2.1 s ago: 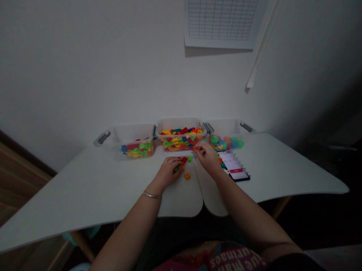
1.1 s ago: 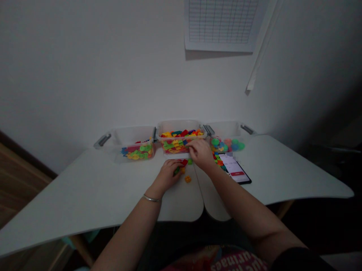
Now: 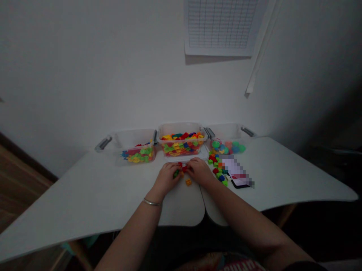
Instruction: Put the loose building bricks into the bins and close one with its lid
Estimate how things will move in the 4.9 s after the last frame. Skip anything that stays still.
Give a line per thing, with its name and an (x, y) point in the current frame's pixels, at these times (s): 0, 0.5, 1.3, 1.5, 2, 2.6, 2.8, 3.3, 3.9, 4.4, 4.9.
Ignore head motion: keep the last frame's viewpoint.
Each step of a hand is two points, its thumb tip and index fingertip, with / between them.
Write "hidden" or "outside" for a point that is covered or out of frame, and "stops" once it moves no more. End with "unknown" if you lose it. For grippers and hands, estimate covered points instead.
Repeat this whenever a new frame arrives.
red brick: (186, 167) (195, 149) hidden hidden hidden hidden hidden hidden hidden hidden hidden
light green brick: (191, 165) (191, 165) (191, 165) (191, 165) (192, 166) (191, 166) (191, 167) (198, 135) hidden hidden hidden
right hand: (187, 170)/(187, 169) (194, 151)/(193, 147) (190, 143)/(191, 142) (190, 144)/(188, 140) (191, 165)/(189, 164) (192, 166)/(190, 167) (192, 167)/(189, 168) (201, 138)/(196, 136) (193, 139)/(192, 139) (190, 143)/(187, 140) (187, 167)/(178, 163)

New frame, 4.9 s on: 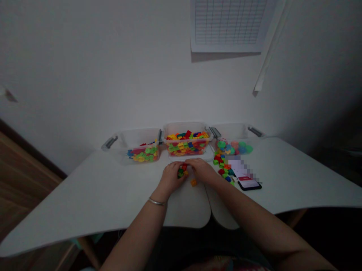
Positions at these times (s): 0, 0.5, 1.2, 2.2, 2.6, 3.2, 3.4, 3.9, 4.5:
small red brick: (185, 165) (186, 167) (196, 167) hidden hidden hidden hidden hidden hidden
yellow-orange brick: (193, 182) (193, 182) (193, 182) (193, 182) (193, 182) (193, 182) (194, 180) (196, 176) (197, 166)
right hand: (193, 167)/(184, 163) (191, 169)/(184, 165) (196, 169)/(192, 168) (193, 141)/(192, 141) (190, 145)/(191, 140) (188, 173)/(188, 170) (191, 182)/(190, 176) (196, 180)/(192, 175) (198, 169)/(197, 164)

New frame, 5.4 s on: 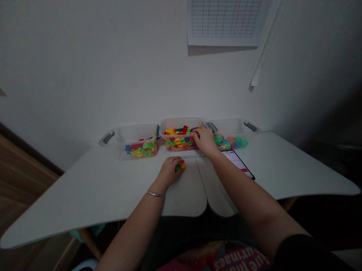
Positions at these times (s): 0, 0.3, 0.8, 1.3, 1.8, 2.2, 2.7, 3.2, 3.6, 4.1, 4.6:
orange brick: (183, 162) (183, 162) (183, 162) (184, 163) (187, 163) (187, 164) (188, 164) (201, 135) (198, 133) hidden hidden
right hand: (194, 133)/(192, 133) (191, 138)/(193, 134) (193, 141)/(190, 136) (188, 165)/(179, 162) (189, 165)/(185, 163) (189, 165)/(185, 164) (188, 166)/(184, 165) (201, 137)/(198, 133) (199, 133)/(196, 133) (193, 139)/(196, 134) (192, 144)/(190, 137)

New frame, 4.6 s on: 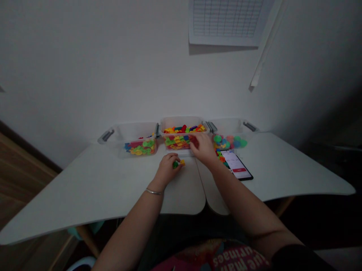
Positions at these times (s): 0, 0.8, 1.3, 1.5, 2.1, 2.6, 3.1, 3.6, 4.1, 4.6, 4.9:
yellow brick: (183, 163) (184, 164) (192, 147) (199, 132) hidden hidden hidden hidden hidden hidden hidden
white brick: hidden hidden hidden hidden hidden (177, 160) (180, 162) (183, 162) (188, 149) (193, 134) (191, 130)
left hand: (180, 165)/(180, 162) (179, 164)/(181, 162) (177, 163)/(178, 159) (177, 164)/(177, 156) (178, 167)/(173, 158) (178, 167)/(176, 160) (180, 167)/(180, 161) (180, 168)/(181, 161) (178, 167)/(180, 157) stops
right hand: (191, 143)/(189, 136) (182, 165)/(182, 162) (191, 148)/(191, 145) (199, 134)/(197, 131) (195, 134)/(195, 132) (194, 139)/(191, 133) (185, 166)/(181, 161) (186, 166)/(183, 164) (188, 166)/(186, 166) (195, 136)/(193, 134) (192, 131)/(189, 128)

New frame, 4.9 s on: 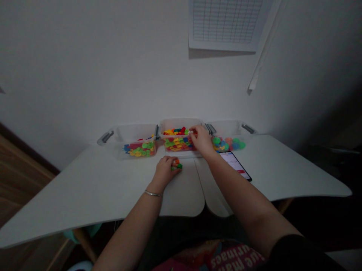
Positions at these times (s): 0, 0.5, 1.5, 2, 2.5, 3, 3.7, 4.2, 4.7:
dark green brick: (179, 166) (180, 166) (183, 166) (186, 166) (187, 164) (199, 132) hidden hidden hidden
right hand: (192, 132)/(189, 130) (184, 138)/(185, 137) (182, 169)/(182, 164) (189, 167)/(184, 166) (188, 165)/(186, 163) (200, 136)/(198, 133) (194, 137)/(195, 135) (194, 141)/(192, 134) (186, 166)/(181, 160)

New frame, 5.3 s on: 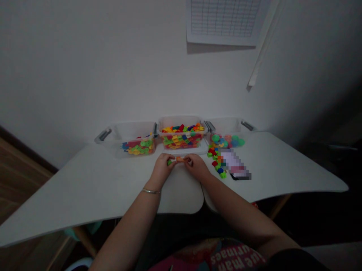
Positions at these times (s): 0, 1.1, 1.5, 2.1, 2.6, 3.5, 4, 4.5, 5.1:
light green brick: (170, 162) (169, 162) (169, 162) (171, 161) (183, 160) (199, 129) hidden hidden hidden
left hand: (175, 162)/(174, 159) (170, 159)/(174, 157) (175, 161)/(171, 151) (178, 161)/(169, 145) (174, 158)/(175, 149) (176, 165)/(180, 162) (176, 165)/(179, 162) (177, 161)/(176, 157) (176, 160)/(177, 160)
right hand: (186, 162)/(183, 160) (194, 131)/(194, 130) (191, 135)/(193, 127) (178, 165)/(170, 160) (183, 162)/(181, 159) (199, 130)/(197, 127) (195, 135)/(197, 128) (189, 151)/(186, 144) (181, 163)/(179, 159)

